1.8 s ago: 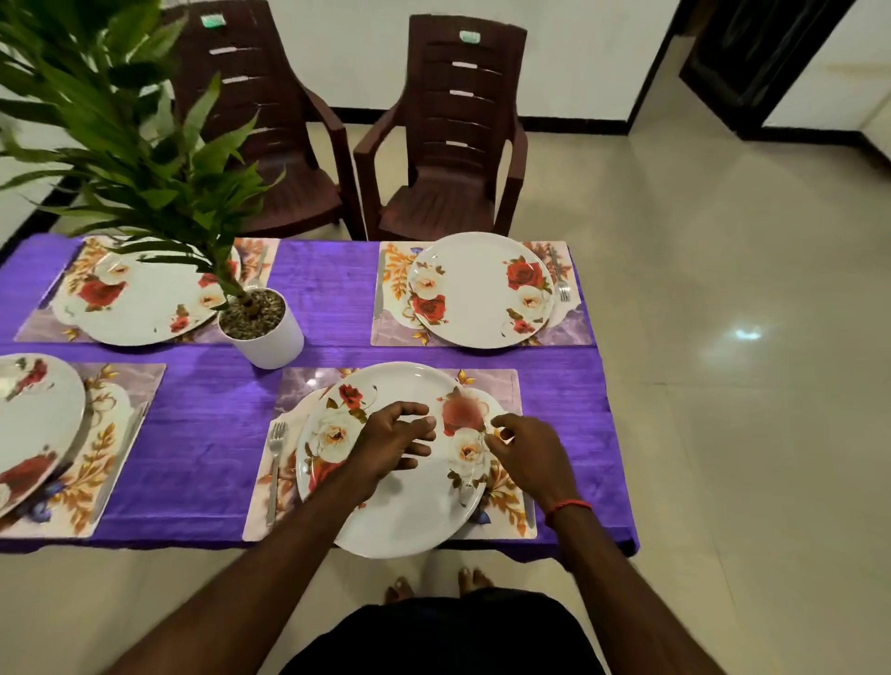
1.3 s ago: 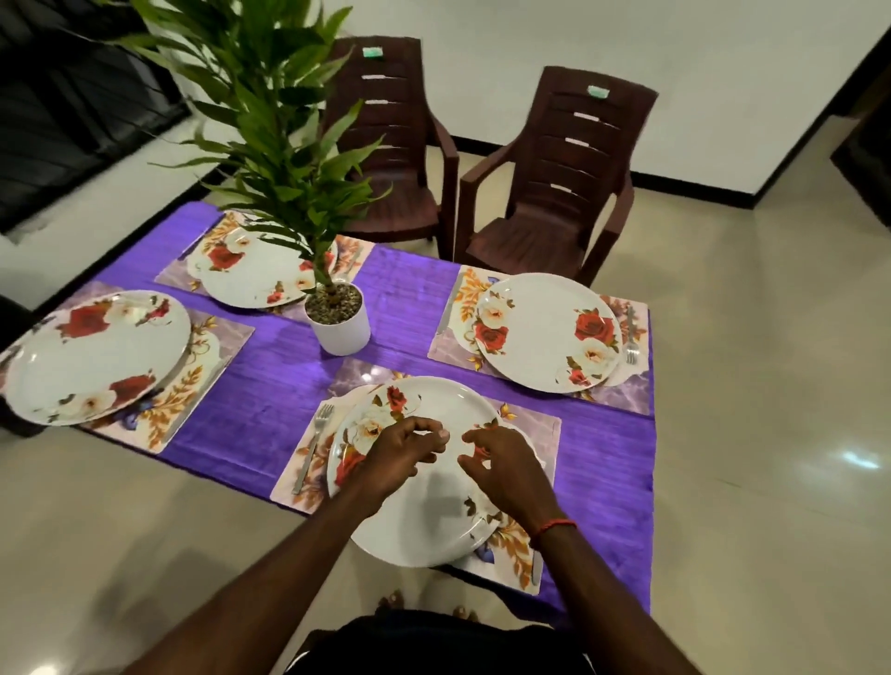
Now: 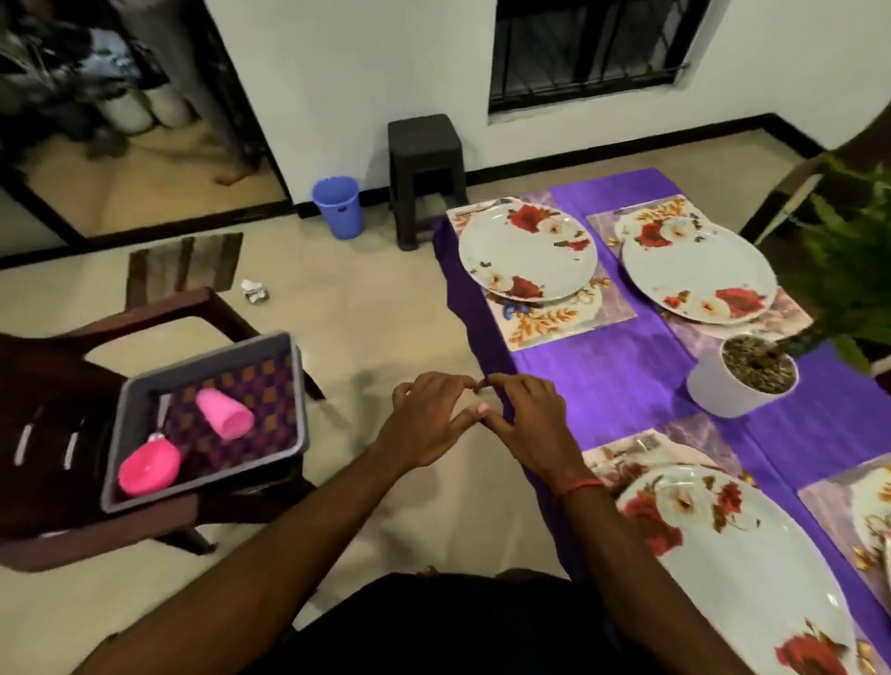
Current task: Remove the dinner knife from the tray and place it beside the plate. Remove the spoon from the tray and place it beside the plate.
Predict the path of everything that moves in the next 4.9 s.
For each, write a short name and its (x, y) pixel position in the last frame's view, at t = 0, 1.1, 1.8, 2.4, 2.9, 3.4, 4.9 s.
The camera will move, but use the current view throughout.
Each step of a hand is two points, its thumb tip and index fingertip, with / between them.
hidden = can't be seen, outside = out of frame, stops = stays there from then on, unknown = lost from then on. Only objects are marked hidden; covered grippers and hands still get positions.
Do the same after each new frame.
bunch of steel spoons: (161, 418) (161, 418) (161, 418) (161, 418) (152, 430) (163, 434) (151, 265)
left hand: (484, 403)/(474, 381) (283, 297)/(282, 330) (163, 323)/(175, 361) (168, 390)/(173, 405) (147, 411)/(167, 416) (150, 416)/(168, 415) (143, 255)/(153, 257)
right hand: (475, 406)/(488, 384) (293, 319)/(286, 317) (180, 341)/(190, 345) (165, 386)/(170, 385) (157, 423)/(147, 425) (163, 415)/(159, 418) (159, 264)/(161, 265)

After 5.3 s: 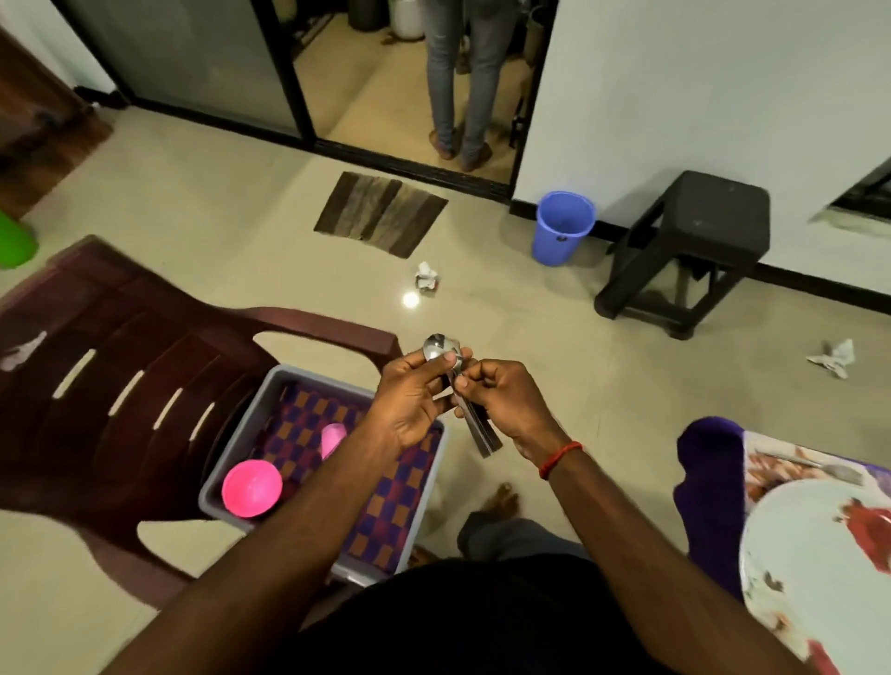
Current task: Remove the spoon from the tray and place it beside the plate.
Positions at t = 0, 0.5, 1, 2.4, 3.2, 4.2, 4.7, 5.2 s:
bunch of steel spoons: (461, 387) (595, 372) (756, 415) outside outside outside outside outside
left hand: (457, 360)/(461, 354) (599, 341)/(601, 339) (765, 384)/(783, 388) outside outside outside outside outside
right hand: (457, 384)/(452, 391) (600, 360)/(590, 363) (783, 412)/(768, 416) outside outside outside outside outside

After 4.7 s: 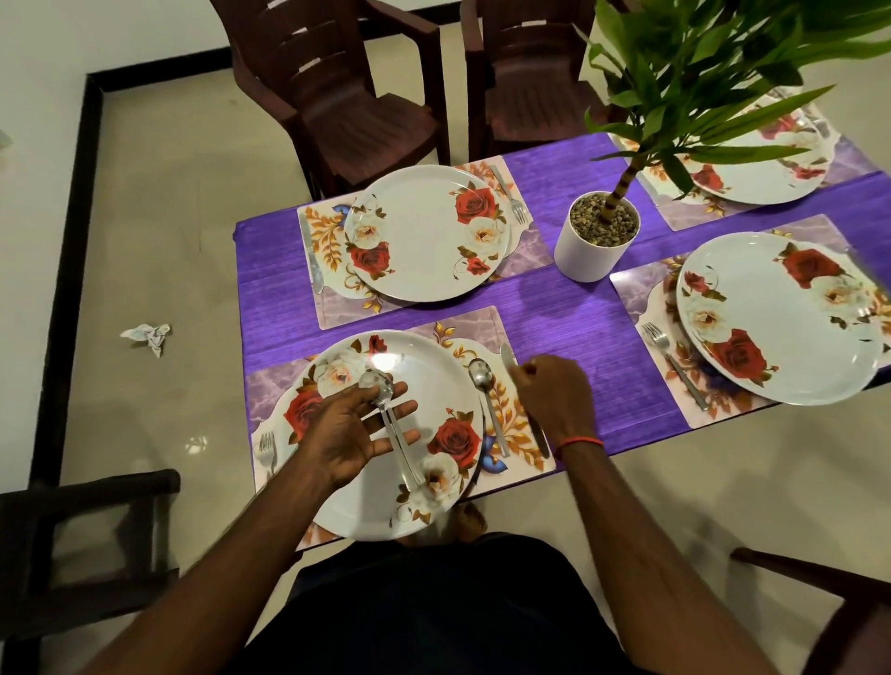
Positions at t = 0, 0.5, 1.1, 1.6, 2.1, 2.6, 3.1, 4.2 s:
bunch of steel spoons: (394, 431) (373, 443) (376, 459) (374, 455) (287, 464) (63, 595) outside outside
steel spoon: (490, 402) (486, 387) (490, 394) (486, 384) (495, 398) stops
left hand: (382, 390)/(393, 386) (360, 407)/(371, 400) (364, 423)/(374, 414) (363, 420)/(368, 406) (285, 435)/(291, 410) (49, 572)/(73, 540) outside outside
right hand: (512, 364)/(528, 391) (482, 400)/(496, 405) (498, 416)/(501, 431) (480, 401)/(488, 410) (289, 454)/(295, 431) (67, 586)/(68, 548) outside outside

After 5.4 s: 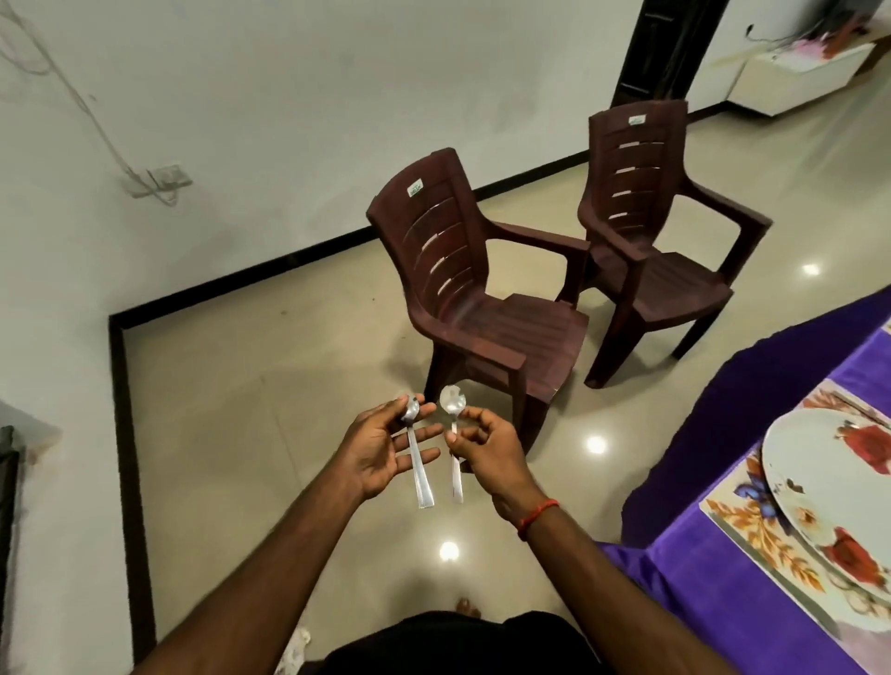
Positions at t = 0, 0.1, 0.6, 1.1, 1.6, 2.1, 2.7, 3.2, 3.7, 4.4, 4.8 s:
bunch of steel spoons: (416, 452) (429, 433) (495, 361) (569, 354) (675, 362) (763, 392) (851, 427) (858, 415) (856, 427) (851, 434) (852, 436)
steel spoon: (455, 443) (466, 422) (534, 363) (604, 376) (710, 400) (785, 445) (814, 538) (781, 537) (778, 536) (781, 547) (776, 545)
left hand: (407, 401)/(424, 404) (422, 383)/(438, 388) (509, 320)/(521, 336) (598, 323)/(604, 342) (718, 340)/(719, 361) (818, 379)/(813, 403) outside outside outside outside outside/(890, 477)
right hand: (448, 435)/(451, 415) (458, 417)/(465, 390) (528, 362)/(549, 339) (588, 364)/(626, 361) (698, 376)/(749, 391) (768, 429)/(810, 436) (795, 516)/(822, 513) (781, 513)/(794, 522) (784, 523)/(804, 532) (782, 532)/(772, 524) (776, 525)/(764, 523)

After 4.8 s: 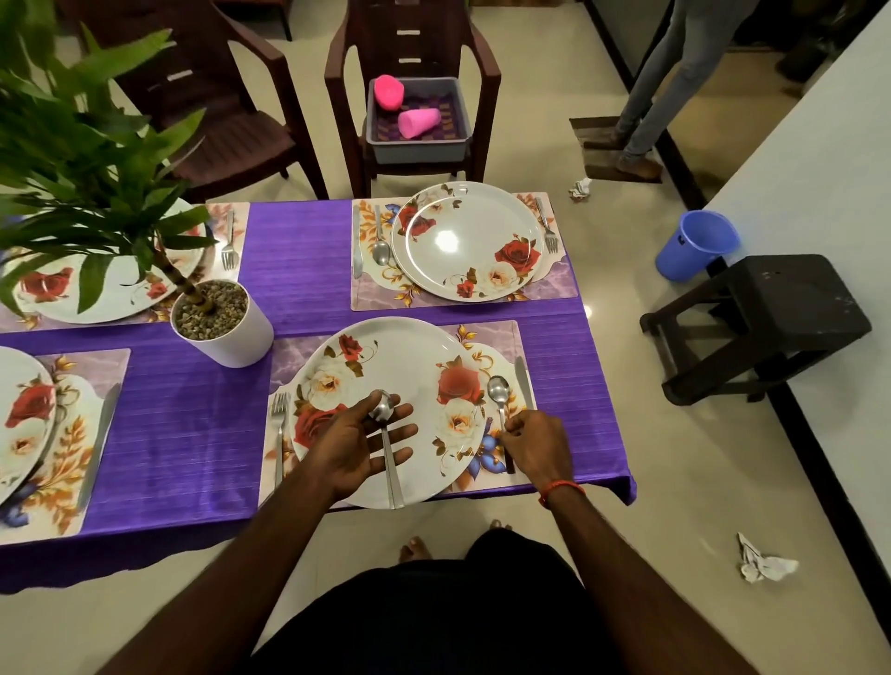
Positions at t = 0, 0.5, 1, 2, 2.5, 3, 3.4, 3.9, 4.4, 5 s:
bunch of steel spoons: (388, 450) (389, 449) (392, 439) (182, 514) outside outside outside outside outside outside
steel spoon: (503, 419) (504, 420) (498, 400) (498, 400) (498, 400) hidden hidden hidden hidden hidden
steel spoon: hidden hidden hidden (223, 464) (91, 500) (56, 465) (86, 442) (77, 454) (70, 454) (79, 444)
left hand: (381, 395)/(401, 404) (382, 406)/(399, 405) (386, 400)/(394, 392) (124, 477)/(167, 465) outside outside outside outside outside outside
right hand: (501, 430)/(508, 437) (496, 418)/(505, 426) (385, 425)/(384, 416) (197, 464)/(185, 421) (51, 513)/(56, 451) (8, 487)/(40, 409) (62, 447)/(73, 399) (64, 446)/(70, 407) (47, 446)/(54, 409) outside

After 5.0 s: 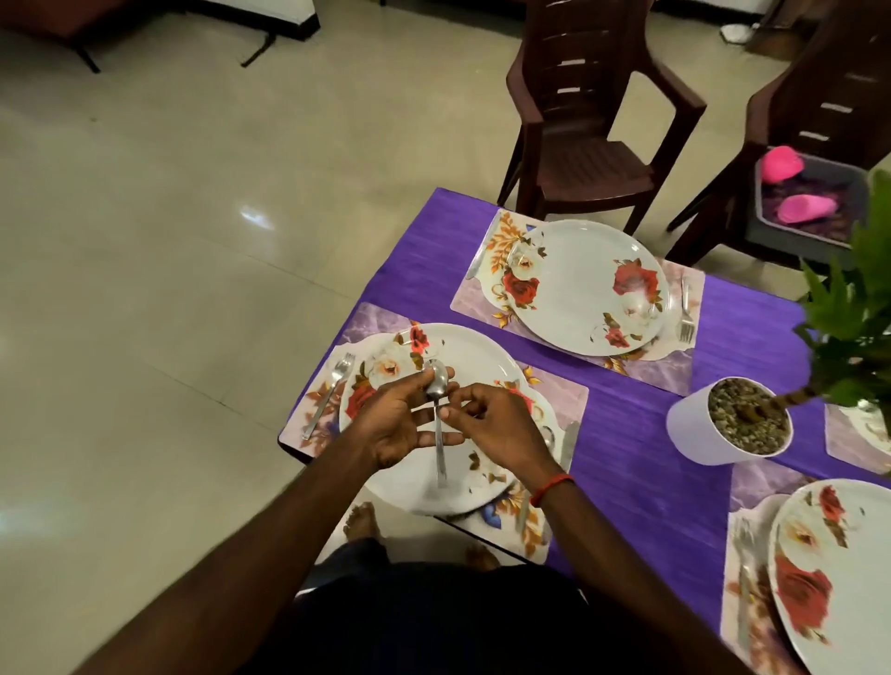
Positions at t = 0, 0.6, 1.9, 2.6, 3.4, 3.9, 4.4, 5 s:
bunch of steel spoons: (439, 422) (319, 364) (95, 275) (140, 187) (245, 94) (301, 53) (381, 41) (471, 45)
left hand: (434, 373)/(454, 378) (300, 337)/(321, 335) (77, 242)/(97, 244) (124, 166)/(139, 166) (234, 67)/(246, 78) (303, 29)/(315, 41) (389, 22)/(394, 33) (489, 30)/(486, 38)
right hand: (442, 408)/(448, 404) (319, 347)/(308, 346) (99, 269)/(85, 260) (137, 181)/(135, 180) (240, 92)/(243, 92) (298, 46)/(302, 46) (383, 37)/(386, 37) (477, 44)/(480, 35)

